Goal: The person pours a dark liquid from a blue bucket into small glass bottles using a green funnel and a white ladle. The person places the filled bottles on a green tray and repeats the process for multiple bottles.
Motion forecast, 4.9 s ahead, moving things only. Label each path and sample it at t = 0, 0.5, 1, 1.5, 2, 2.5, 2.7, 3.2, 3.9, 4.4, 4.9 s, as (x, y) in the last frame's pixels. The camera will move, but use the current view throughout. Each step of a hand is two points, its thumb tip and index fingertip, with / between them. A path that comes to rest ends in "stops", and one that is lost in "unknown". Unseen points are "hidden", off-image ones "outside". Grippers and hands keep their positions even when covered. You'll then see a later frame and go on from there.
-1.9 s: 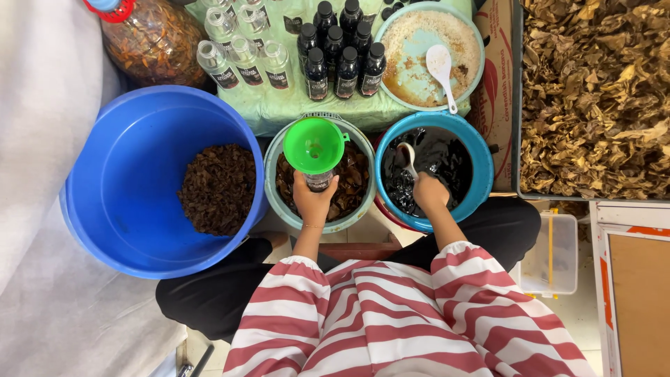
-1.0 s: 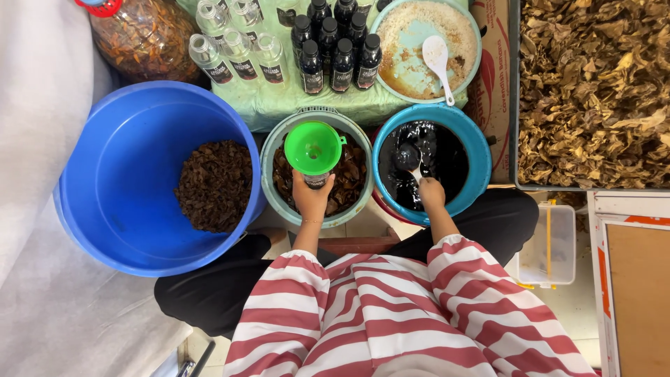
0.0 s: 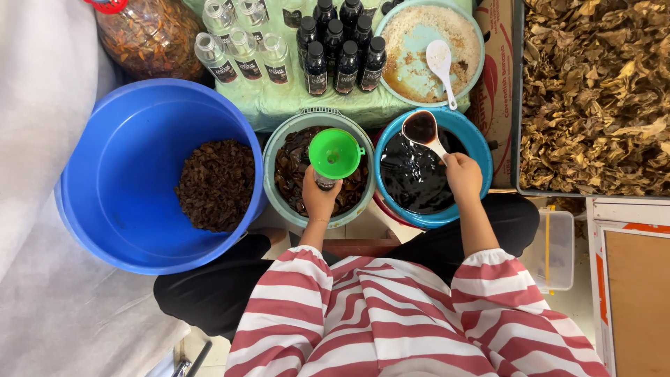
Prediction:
white plastic ladle: (429, 138) (422, 128) (379, 139) (365, 148) (349, 142) (383, 119) (423, 115) (448, 170) (418, 168) (422, 157) (416, 127)
green funnel: (334, 153) (344, 149) (348, 145) (343, 145) (341, 141) (336, 144) (334, 145) (335, 147) (334, 148) (337, 148) (342, 145)
left hand: (340, 179)/(316, 161) (341, 180)/(320, 164) (346, 178)/(326, 162) (347, 176)/(325, 160) (345, 169)/(323, 154) (344, 167)/(321, 151) (345, 167)/(322, 152) (346, 167)/(325, 152) (343, 170)/(322, 155) stops
right hand: (446, 158)/(440, 165) (453, 145)/(447, 153) (413, 148)/(411, 156) (393, 158)/(399, 158) (386, 166)/(382, 162) (412, 157)/(405, 142) (430, 152)/(427, 140) (450, 189)/(456, 182) (425, 185)/(424, 184) (433, 175)/(430, 173) (444, 143)/(435, 139)

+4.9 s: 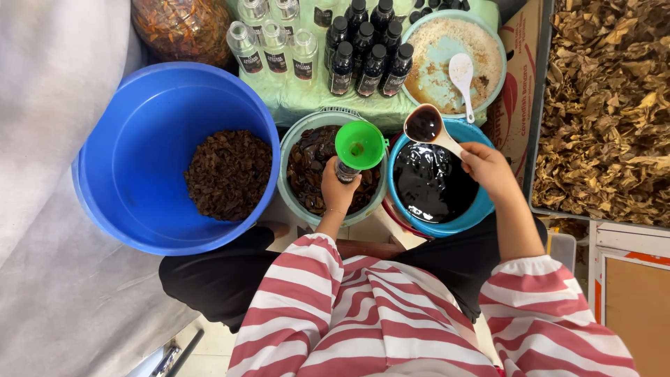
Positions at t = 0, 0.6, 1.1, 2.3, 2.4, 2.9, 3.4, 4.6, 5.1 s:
white plastic ladle: (437, 134) (399, 142) (388, 148) (428, 151) (425, 164) (458, 177) (436, 183) (445, 123) (397, 143)
right hand: (463, 153)/(454, 148) (436, 152)/(427, 149) (420, 161)/(415, 152) (433, 176)/(432, 170) (430, 186)/(430, 180) (459, 196)/(465, 191) (439, 197)/(441, 194) (474, 137)/(472, 137) (430, 149)/(430, 147)

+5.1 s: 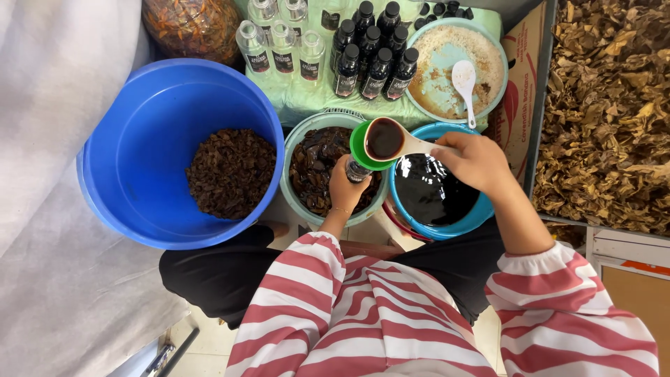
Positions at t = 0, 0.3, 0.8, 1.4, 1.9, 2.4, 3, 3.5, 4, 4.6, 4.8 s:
white plastic ladle: (402, 143) (395, 150) (390, 147) (390, 134) (437, 122) (451, 181) (430, 184) (433, 166) (460, 135) (422, 136) (408, 140)
right hand: (434, 151)/(434, 149) (426, 161)/(428, 155) (422, 165)/(425, 160) (432, 154)/(427, 156) (449, 154)/(443, 150) (458, 200)/(462, 197) (434, 203)/(436, 199) (445, 187)/(442, 183) (495, 157)/(483, 148) (471, 144)/(458, 138) (454, 147)/(442, 139)

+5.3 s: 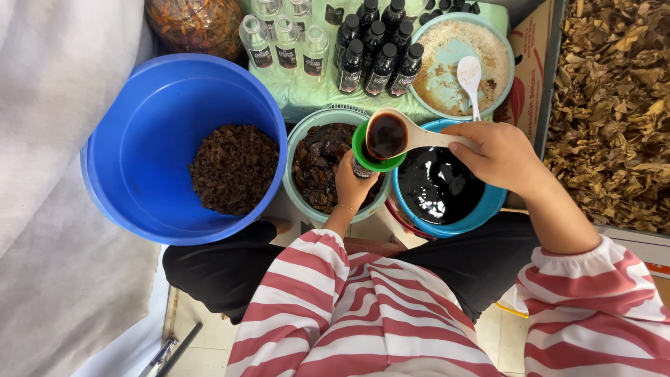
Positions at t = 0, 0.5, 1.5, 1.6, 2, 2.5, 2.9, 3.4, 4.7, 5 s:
white plastic ladle: (408, 137) (412, 130) (407, 126) (411, 121) (463, 146) (431, 183) (434, 169) (471, 125) (409, 143) (411, 139)
right hand: (454, 141)/(444, 129) (454, 140)/(446, 129) (459, 145)/(448, 137) (460, 144)/(449, 134) (473, 168)/(477, 163) (438, 197)/(439, 194) (447, 188)/(447, 184) (501, 145)/(496, 142) (446, 153)/(444, 140) (448, 149)/(444, 137)

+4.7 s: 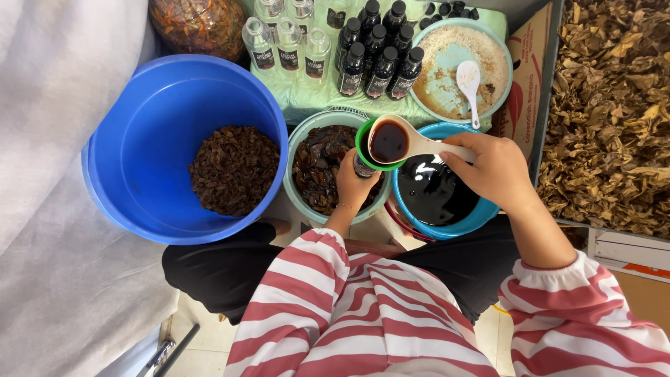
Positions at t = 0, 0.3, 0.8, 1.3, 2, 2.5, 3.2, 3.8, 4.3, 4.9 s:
white plastic ladle: (411, 143) (413, 140) (418, 128) (424, 122) (459, 138) (436, 190) (454, 165) (464, 132) (421, 140) (423, 135)
right hand: (448, 153)/(445, 140) (450, 149)/(446, 137) (454, 143)/(454, 132) (460, 142)/(464, 130) (471, 162)/(477, 157) (439, 204)/(441, 200) (472, 185)/(472, 181) (507, 146)/(502, 143) (457, 152)/(456, 142) (457, 154)/(459, 147)

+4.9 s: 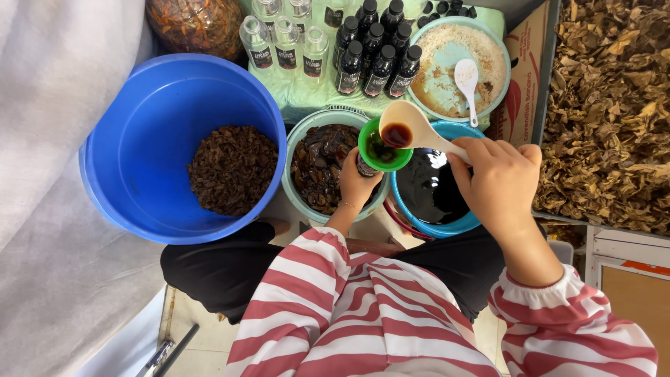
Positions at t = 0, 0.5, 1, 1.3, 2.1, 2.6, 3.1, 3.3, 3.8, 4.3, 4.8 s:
white plastic ladle: (421, 132) (447, 115) (457, 180) (449, 190) (448, 153) (470, 125) (420, 130) (416, 129) (420, 123) (419, 125) (453, 118)
right hand: (455, 151)/(457, 143) (471, 144)/(480, 139) (464, 200)/(468, 195) (453, 205)/(457, 200) (465, 174)/(463, 170) (508, 137)/(500, 137) (461, 142)/(459, 136) (452, 143)/(454, 135) (456, 140)/(463, 131) (459, 144)/(461, 139) (469, 145)/(476, 139)

